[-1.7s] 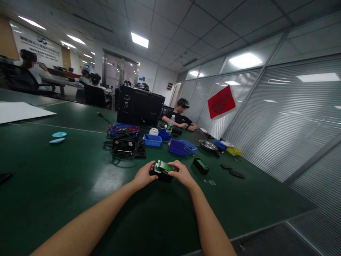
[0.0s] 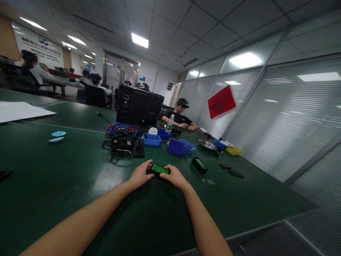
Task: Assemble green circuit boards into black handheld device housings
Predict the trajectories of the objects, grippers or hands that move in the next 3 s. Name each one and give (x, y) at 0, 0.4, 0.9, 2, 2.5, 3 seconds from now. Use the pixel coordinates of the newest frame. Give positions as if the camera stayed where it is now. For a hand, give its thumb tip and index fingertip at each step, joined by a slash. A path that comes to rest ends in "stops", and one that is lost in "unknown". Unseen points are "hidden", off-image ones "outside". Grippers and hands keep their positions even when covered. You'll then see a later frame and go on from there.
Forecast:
black handheld device housing: (159, 173) (159, 171) (176, 166) (171, 164) (169, 167) (152, 168)
green circuit board with small screen: (160, 170) (160, 169) (176, 164) hidden hidden hidden
left hand: (152, 175)/(152, 160) (152, 175)/(152, 161) (151, 174)/(152, 162) (137, 178)/(140, 167) stops
right hand: (161, 175)/(164, 171) (161, 174)/(166, 171) (175, 168)/(180, 164) (170, 170)/(172, 160) (175, 161)/(174, 162) (162, 166)/(160, 167)

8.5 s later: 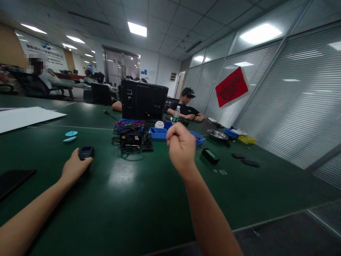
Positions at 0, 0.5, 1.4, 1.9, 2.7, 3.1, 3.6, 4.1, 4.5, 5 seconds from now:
black handheld device housing: hidden (95, 156) (144, 162) (156, 162) (180, 155) (184, 154) (172, 155) (163, 164) (168, 163) (169, 163)
right hand: (172, 140)/(167, 145) (163, 168)/(159, 172) (165, 166)/(161, 168) (157, 167)/(161, 155) (178, 157)/(184, 150) (182, 156)/(189, 150) (178, 152)/(175, 153) (164, 162)/(166, 157) (173, 157)/(173, 161) (181, 157)/(187, 153)

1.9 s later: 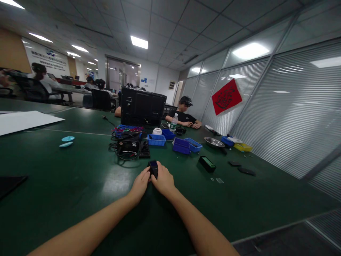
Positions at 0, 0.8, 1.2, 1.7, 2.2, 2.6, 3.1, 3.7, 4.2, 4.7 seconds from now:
black handheld device housing: (153, 169) (177, 162) (181, 161) (169, 162) (160, 172) (165, 170) stops
left hand: (149, 172)/(151, 167) (150, 180)/(153, 178) (150, 182)/(154, 179) (150, 183)/(154, 179) (150, 182)/(154, 179) (150, 182)/(154, 179) (150, 183)/(154, 180) (150, 183)/(154, 181) (150, 183)/(154, 181) (151, 179)/(153, 168)
right hand: (153, 174)/(158, 162) (175, 165)/(181, 157) (179, 164)/(185, 157) (175, 159)/(172, 160) (161, 170)/(163, 164) (170, 165)/(170, 168) (178, 164)/(184, 160) (184, 164)/(189, 161) (186, 160)/(186, 163) (181, 166)/(183, 161)

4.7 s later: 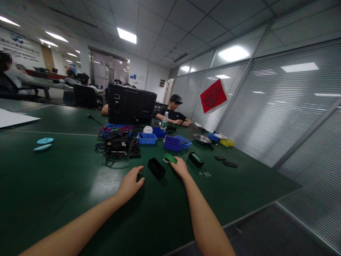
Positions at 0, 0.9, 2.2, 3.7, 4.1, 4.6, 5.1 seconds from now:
black handheld device housing: (157, 168) (158, 173) (158, 175) (161, 163) (161, 163) (155, 164) (154, 167)
green circuit board with small screen: (170, 159) (163, 163) (158, 169) hidden hidden hidden hidden
left hand: (142, 178)/(144, 167) (154, 180)/(154, 161) (152, 179)/(152, 166) (148, 172)/(148, 164) (148, 172)/(149, 164) (146, 171)/(147, 162) (143, 167)/(143, 160)
right hand: (172, 163)/(174, 157) (167, 168)/(167, 162) (165, 173)/(161, 165) (161, 167)/(164, 160) (163, 167)/(165, 157) (156, 168)/(154, 161) (164, 161)/(161, 157)

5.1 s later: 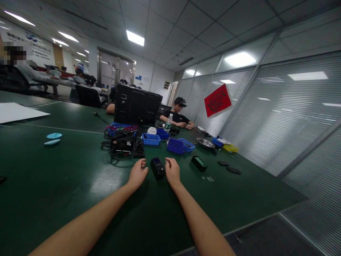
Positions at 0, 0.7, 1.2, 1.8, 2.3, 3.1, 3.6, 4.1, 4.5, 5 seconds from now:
black handheld device housing: (158, 168) (150, 167) (143, 168) (116, 168) (92, 166) (50, 163) (51, 165) (73, 167) (88, 168) (110, 170)
left hand: (146, 168)/(146, 161) (152, 173)/(147, 160) (143, 175)/(138, 163) (118, 173)/(111, 162) (95, 168)/(85, 160) (55, 159)/(38, 158) (42, 163)/(38, 159) unknown
right hand: (167, 162)/(164, 159) (156, 170)/(152, 165) (162, 167)/(159, 165) (165, 168)/(161, 166) (164, 168)/(161, 167) (164, 168)/(160, 167) (164, 168)/(160, 167) (163, 168)/(160, 167) (162, 168)/(158, 168) (159, 168)/(154, 166)

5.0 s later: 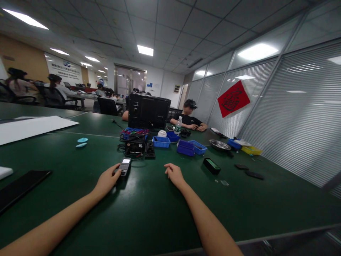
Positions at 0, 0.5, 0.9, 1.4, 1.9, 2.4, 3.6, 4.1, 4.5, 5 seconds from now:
black handheld device housing: (125, 169) (150, 170) (156, 171) (160, 168) (180, 165) (183, 165) (188, 156) (178, 157) (173, 163) (169, 166)
left hand: (121, 169)/(121, 164) (148, 172)/(146, 165) (146, 179)/(153, 179) stops
right hand: (169, 170)/(164, 167) (170, 171)/(165, 166) (162, 169)/(161, 163) (160, 173)/(166, 161) (178, 168)/(185, 163) (180, 167)/(187, 164) (185, 160)/(193, 156) (184, 157)/(176, 158) (178, 163)/(172, 166) (172, 164)/(173, 160)

